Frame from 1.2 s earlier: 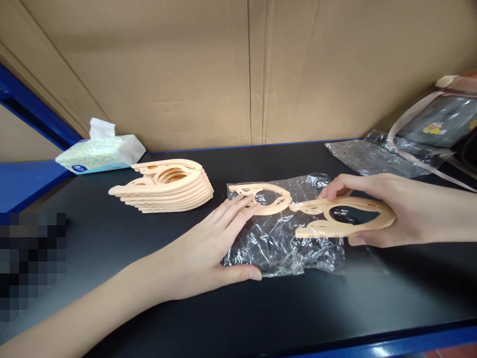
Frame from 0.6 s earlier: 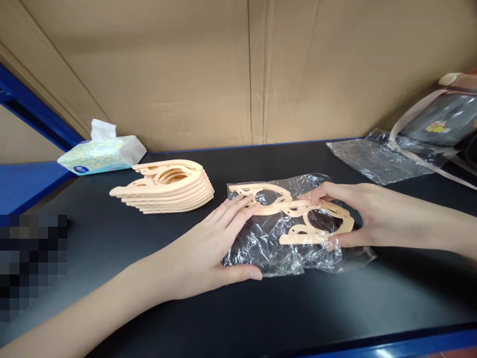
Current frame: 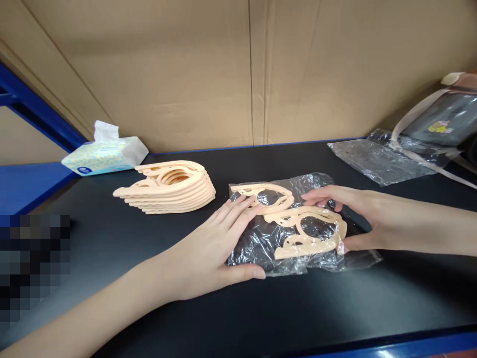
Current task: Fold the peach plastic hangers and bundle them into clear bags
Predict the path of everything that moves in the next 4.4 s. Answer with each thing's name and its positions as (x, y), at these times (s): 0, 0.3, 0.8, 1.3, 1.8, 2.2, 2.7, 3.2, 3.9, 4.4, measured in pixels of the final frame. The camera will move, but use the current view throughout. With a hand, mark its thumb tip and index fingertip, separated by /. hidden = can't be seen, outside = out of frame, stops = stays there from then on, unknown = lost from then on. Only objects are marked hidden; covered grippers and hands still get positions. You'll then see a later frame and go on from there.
clear plastic bag: (289, 226) (289, 226) (286, 226) (287, 227) (283, 228) (281, 229) (275, 234) (274, 237) (297, 238) (297, 238)
peach folding hanger: (308, 232) (292, 229) (290, 236) (272, 238) (268, 238) (261, 244) stops
peach folding hanger: (164, 177) (164, 177) (164, 177) (164, 177) (164, 177) (164, 177) (164, 177) (164, 178) (275, 248) (282, 231)
left hand: (268, 275)/(265, 209) (265, 276)/(268, 210) (266, 277)/(265, 214) (264, 277)/(263, 203) (256, 269)/(257, 196) (246, 233)/(251, 170) (181, 186)/(176, 156) (184, 190)/(180, 161) (279, 265)/(283, 215) (265, 252)/(266, 200)
right hand: (331, 244)/(300, 203) (314, 252)/(289, 198) (322, 238)/(290, 205) (310, 244)/(282, 203) (306, 237)/(284, 201) (314, 210)/(297, 181) (317, 218)/(292, 175) (316, 230)/(285, 189) (306, 249)/(282, 218) (315, 220)/(298, 199)

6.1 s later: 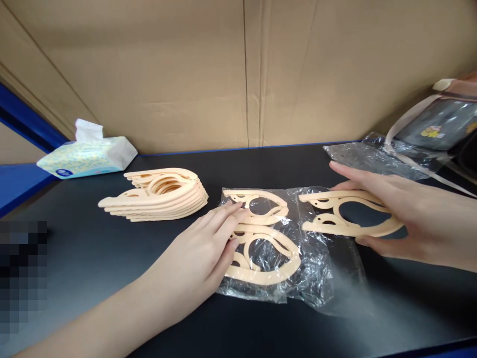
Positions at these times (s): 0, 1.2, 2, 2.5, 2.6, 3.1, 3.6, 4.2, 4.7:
clear plastic bag: (277, 245) (288, 265) (308, 284) (305, 287) (299, 285) (294, 284) (294, 284) (289, 267) (275, 248)
peach folding hanger: (258, 206) (257, 219) (277, 237) hidden hidden hidden hidden hidden hidden
peach folding hanger: (261, 256) (274, 277) (306, 304) (299, 303) (293, 299) (288, 299) (287, 298) (277, 280) (264, 259)
peach folding hanger: (352, 213) (306, 221) (281, 233) (274, 238) (272, 236) (269, 237) (268, 235) (265, 222) (258, 211)
left hand: (235, 238)/(251, 214) (238, 238)/(245, 209) (236, 229)/(254, 221) (231, 226)/(251, 221) (226, 226)/(251, 219) (218, 225)/(239, 216) (243, 247)/(243, 211) (246, 242)/(247, 210) (237, 239)/(263, 231)
right hand: (357, 230)/(333, 166) (331, 230)/(312, 184) (315, 231)/(297, 192) (305, 235)/(294, 202) (305, 235)/(294, 202) (303, 227)/(289, 203) (303, 227)/(291, 204) (314, 220)/(301, 188) (318, 242)/(297, 194)

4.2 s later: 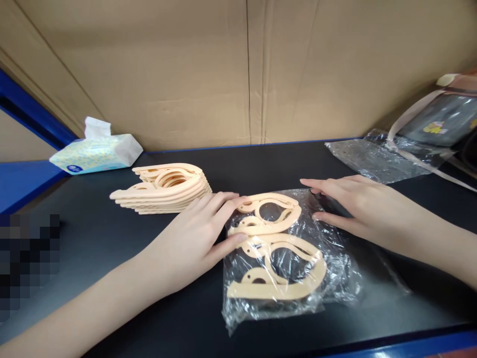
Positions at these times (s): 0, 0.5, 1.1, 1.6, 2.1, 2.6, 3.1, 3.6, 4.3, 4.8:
clear plastic bag: (289, 256) (276, 238) stops
peach folding hanger: (278, 267) (266, 248) stops
peach folding hanger: (267, 214) (259, 203) stops
peach folding hanger: (160, 180) (160, 180) (160, 180) (160, 180) (165, 181) (169, 181) (217, 203) (278, 247) (287, 232) (287, 234)
left hand: (248, 232)/(249, 202) (239, 229)/(264, 222) (220, 205)/(233, 179) (190, 196)/(174, 140) (180, 203)/(174, 154) (181, 197)/(177, 152) (230, 232)/(230, 176) (283, 267)/(284, 217) (274, 269)/(265, 189) (276, 286)/(265, 189)
right hand: (314, 213)/(301, 182) (318, 234)/(298, 188) (319, 235)/(297, 189) (318, 231)/(294, 191) (320, 224)/(297, 190) (320, 225)/(297, 191) (324, 208)/(304, 186) (309, 261)/(281, 216) (324, 226)/(300, 191) (322, 226)/(298, 190)

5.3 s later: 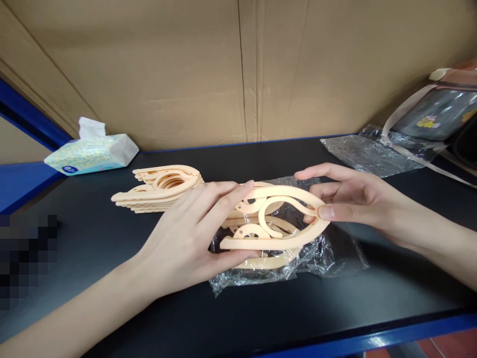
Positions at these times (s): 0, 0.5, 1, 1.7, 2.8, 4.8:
peach folding hanger: (277, 218) (284, 232) (281, 236) (347, 182) (307, 240) (262, 250)
left hand: (257, 243)/(253, 185) (265, 250)/(259, 198) (276, 260)/(273, 205) (257, 273)/(270, 212) (260, 277)/(274, 219) (251, 286)/(263, 212)
right hand: (312, 211)/(292, 181) (306, 262)/(283, 208) (291, 260)/(273, 205) (339, 196)/(333, 161) (315, 267)/(285, 225) (303, 263)/(322, 245)

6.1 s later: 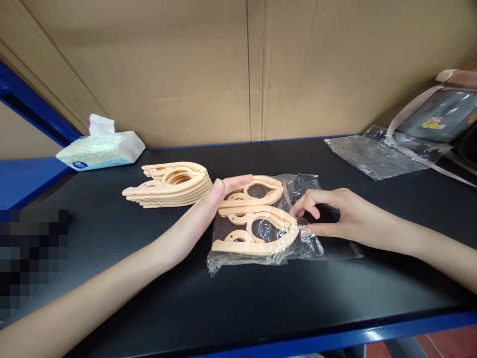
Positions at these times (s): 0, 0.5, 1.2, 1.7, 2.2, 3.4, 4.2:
peach folding hanger: (167, 179) (167, 179) (167, 179) (167, 179) (172, 178) (279, 239) (287, 211)
left hand: (229, 181)/(254, 181) (214, 178)/(248, 175) (245, 217)/(250, 183) (196, 181)/(187, 149) (194, 194)/(187, 164) (272, 243)/(292, 208) (249, 213)/(257, 191)
right hand: (300, 232)/(326, 219) (305, 231)/(327, 217) (304, 229)/(316, 223) (314, 214)/(317, 212) (315, 211)/(315, 211) (300, 245)/(317, 254) (314, 188)/(332, 212)

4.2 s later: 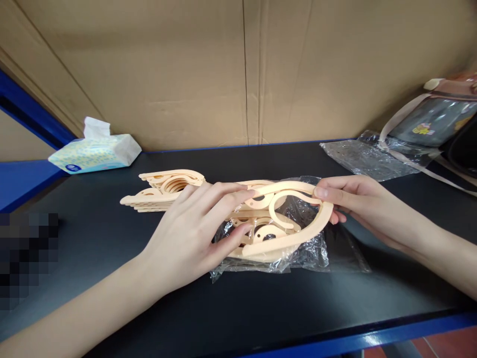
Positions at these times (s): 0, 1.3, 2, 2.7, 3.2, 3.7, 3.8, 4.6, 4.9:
peach folding hanger: (282, 218) (291, 213) (344, 174) (332, 210) (298, 215) (283, 216) (283, 216) (269, 220) (266, 218)
left hand: (245, 218)/(253, 196) (259, 234)/(261, 191) (252, 233)/(250, 186) (252, 244)/(254, 197) (252, 243)/(254, 197) (253, 243)/(256, 198) (253, 243)/(256, 198) (253, 241)/(257, 193) (256, 242)/(259, 195)
right hand: (310, 194)/(327, 217) (297, 244)/(294, 178) (338, 196)/(345, 126) (338, 231)/(316, 165) (324, 238)/(307, 164) (313, 236)/(292, 175) (313, 235)/(291, 176) (307, 236)/(284, 185) (299, 226)/(282, 185)

